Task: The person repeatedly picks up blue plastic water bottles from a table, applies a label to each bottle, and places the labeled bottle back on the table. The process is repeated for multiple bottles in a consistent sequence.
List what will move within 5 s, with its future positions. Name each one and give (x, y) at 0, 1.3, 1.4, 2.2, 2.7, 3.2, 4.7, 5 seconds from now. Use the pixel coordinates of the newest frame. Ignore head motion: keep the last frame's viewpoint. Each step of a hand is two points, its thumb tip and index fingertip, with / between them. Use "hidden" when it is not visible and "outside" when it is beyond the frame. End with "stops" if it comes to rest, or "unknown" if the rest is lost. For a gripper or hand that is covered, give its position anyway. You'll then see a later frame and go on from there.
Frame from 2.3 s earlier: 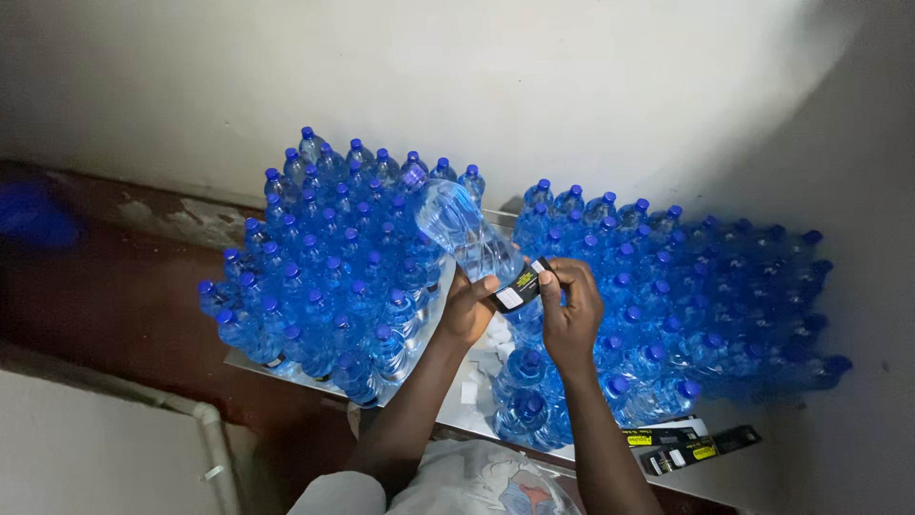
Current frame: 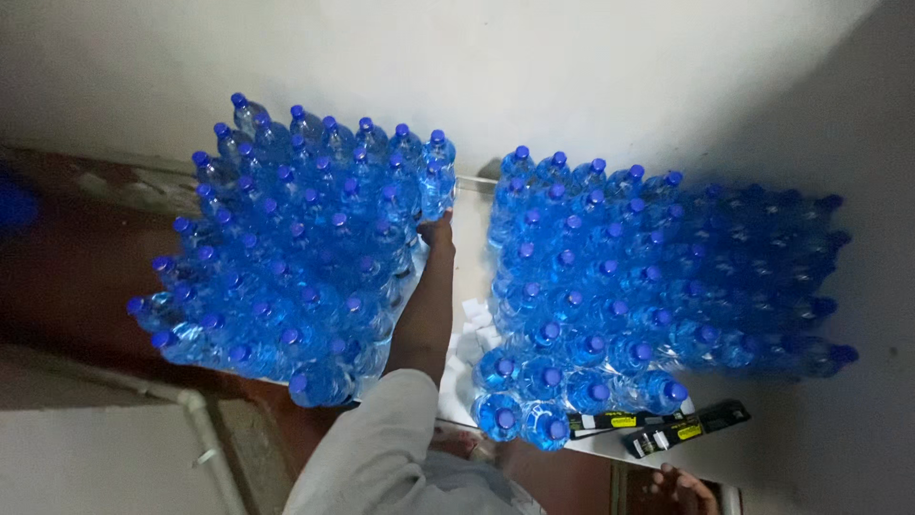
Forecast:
blue plastic water bottle: (436, 193) (410, 189) stops
blue plastic water bottle: (508, 210) (508, 210) (508, 210) (508, 210) (508, 210) (501, 212) (410, 265) (434, 264)
black and yellow label: hidden hidden hidden (678, 427) (683, 428) (667, 449) (463, 318) (490, 309)
left hand: (453, 196)/(419, 216) (442, 280)/(432, 259) (451, 276)/(442, 255) (442, 344)/(450, 332) (491, 299)/(492, 276) (482, 254)/(482, 224) (404, 251)/(429, 231) (426, 260)/(425, 228)
right hand: (682, 471)/(661, 465) (643, 460)/(635, 456) (645, 449)/(639, 445) (632, 436)/(634, 448) (608, 422)/(610, 436) (651, 453)/(662, 452) (443, 331)/(467, 273) (451, 336)/(495, 271)

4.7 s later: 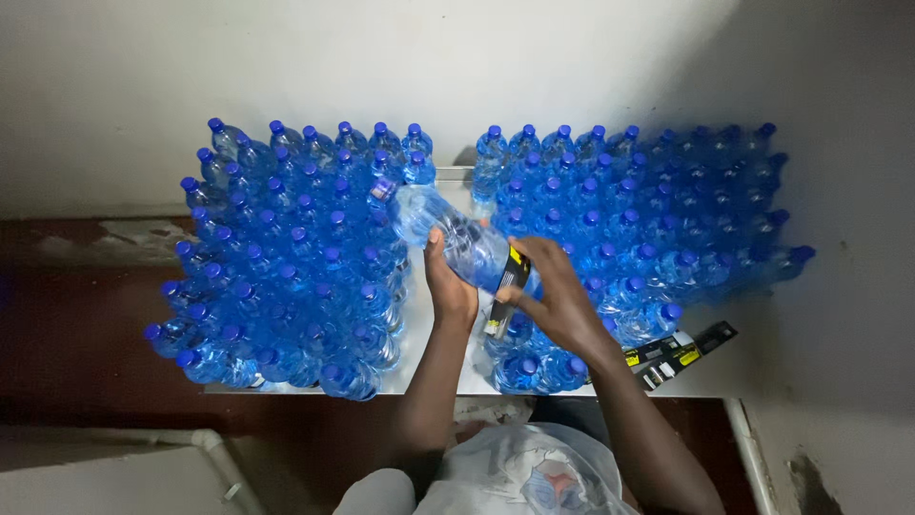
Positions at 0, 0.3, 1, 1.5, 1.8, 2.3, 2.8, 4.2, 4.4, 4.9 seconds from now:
blue plastic water bottle: (455, 240) (478, 236) (481, 256) (530, 243) (502, 249) (463, 252) (435, 257) (423, 265) (430, 265) (428, 257)
black and yellow label: (512, 279) (533, 266) (537, 286) (536, 296) (544, 304) (516, 300) (485, 305) (463, 300) (472, 308) (478, 306)
left hand: (441, 233)/(457, 214) (462, 239)/(452, 212) (465, 250)/(449, 221) (500, 300)/(508, 248) (528, 301)/(533, 252) (497, 305)/(493, 248) (475, 313)/(468, 248) (455, 311)/(453, 256) (462, 322)/(463, 256) (463, 316)/(467, 241)
right hand: (496, 293)/(507, 239) (503, 298)/(533, 232) (500, 314)/(530, 254) (577, 268)/(536, 271) (556, 265)/(533, 298) (529, 271)/(522, 251) (523, 257)/(526, 240) (506, 269)/(503, 258) (502, 271)/(499, 270) (467, 337)/(468, 311)

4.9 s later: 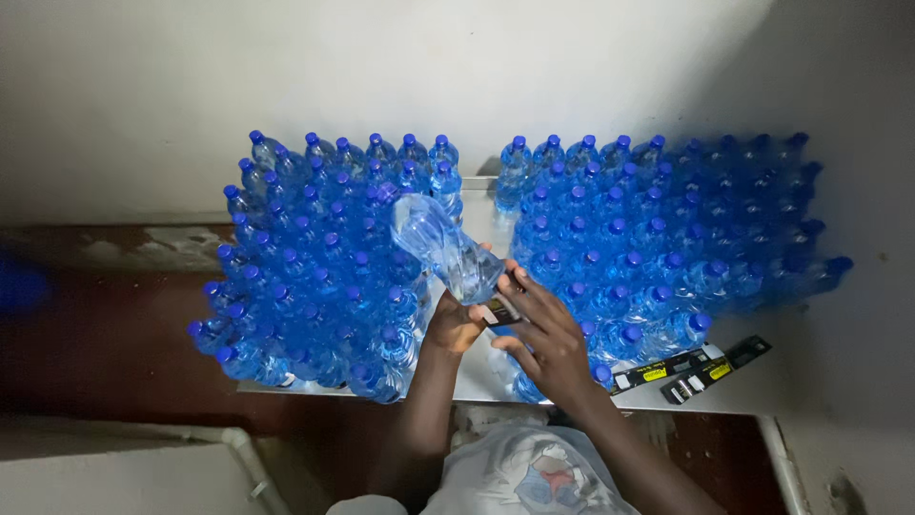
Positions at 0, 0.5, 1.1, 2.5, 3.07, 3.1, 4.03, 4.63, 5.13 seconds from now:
blue plastic water bottle: (452, 259) (451, 267) (456, 259) (448, 267) (413, 261) (412, 260) (424, 283) (422, 302) (450, 254)
black and yellow label: (499, 308) (518, 305) (531, 294) (522, 286) (480, 268) (478, 268) (510, 310) (505, 327) (477, 283)
left hand: (484, 318)/(488, 247) (491, 313)/(487, 256) (522, 313)/(503, 258) (524, 305)/(485, 245) (475, 292)/(466, 246) (474, 291)/(468, 246) (476, 339)/(469, 258) (467, 346)/(462, 272) (476, 265)/(443, 261)
right hand: (488, 337)/(490, 311) (530, 302)/(538, 307) (546, 286)/(552, 296) (550, 298)/(538, 304) (529, 278)/(540, 288) (525, 279)/(543, 296) (527, 284)/(534, 293) (499, 284)/(510, 269) (647, 316)/(638, 319)

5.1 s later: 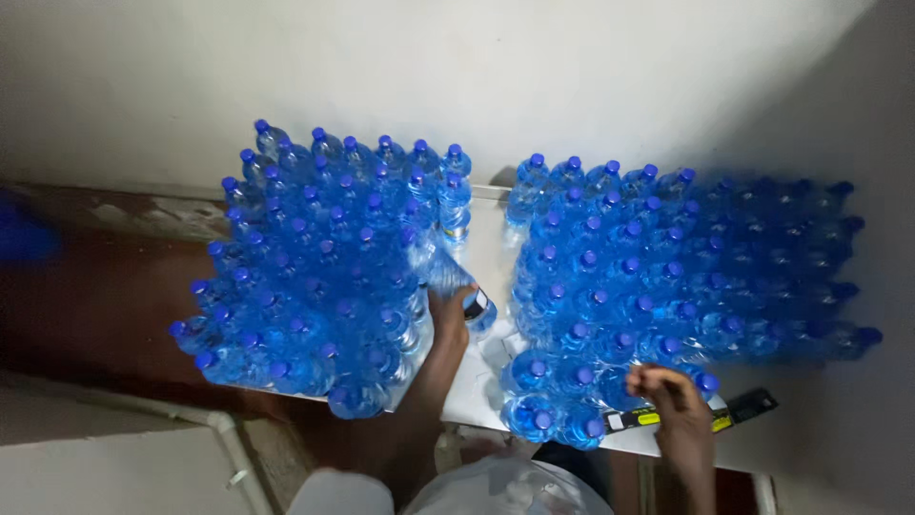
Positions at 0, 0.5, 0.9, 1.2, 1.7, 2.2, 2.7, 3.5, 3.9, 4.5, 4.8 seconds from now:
blue plastic water bottle: (446, 278) (464, 244) (455, 239) (446, 235) stops
blue plastic water bottle: (528, 189) (528, 189) (528, 189) (528, 189) (539, 185) (512, 225) (486, 257) (484, 291) (491, 306) stops
black and yellow label: (475, 303) (461, 283) (453, 269) (446, 258) stops
black and yellow label: (722, 419) (722, 419) (722, 419) (722, 419) (722, 419) (733, 407) (702, 343) (542, 337) (553, 348) (554, 358) (549, 355)
left hand: (474, 288)/(441, 278) (479, 249)/(432, 261) (495, 251)/(453, 259) (509, 238)/(476, 229) (535, 216)/(524, 175) (523, 241)/(494, 228) (497, 265)/(481, 252) (512, 283)/(511, 263) (519, 294)/(515, 272) (525, 310)/(513, 280) (532, 310)/(506, 269)

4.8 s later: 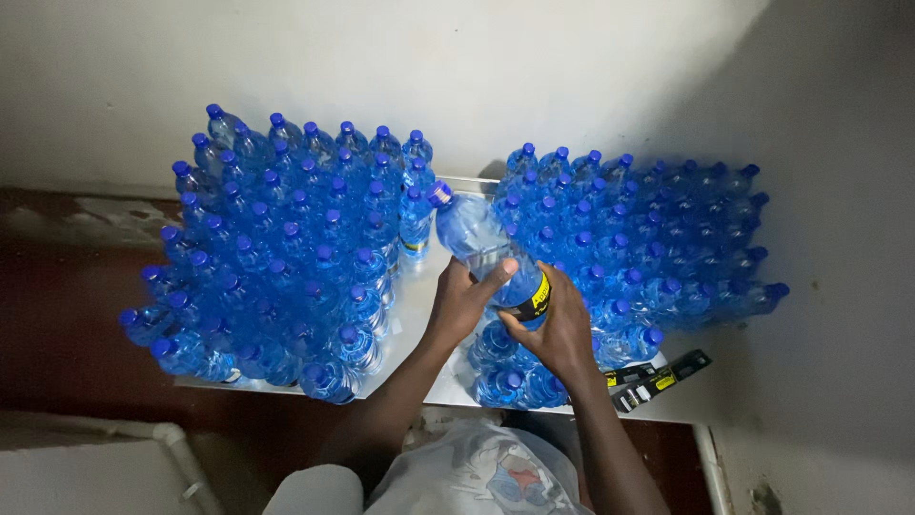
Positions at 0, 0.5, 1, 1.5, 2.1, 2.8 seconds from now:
blue plastic water bottle: (489, 253) (535, 235) (518, 222) (463, 233) (365, 253) (448, 243)
black and yellow label: (535, 299) (527, 307) (543, 283) (488, 288) (434, 294) (479, 301)
left hand: (516, 263)/(486, 234) (494, 271)/(507, 244) (524, 282)/(526, 238) (479, 290)/(471, 242) (439, 294)/(435, 252) (463, 306)/(459, 249)
right hand: (503, 316)/(538, 265) (549, 304)/(527, 289) (583, 269)/(572, 279) (510, 266)/(509, 249) (505, 272)/(502, 256) (511, 272)/(510, 280)

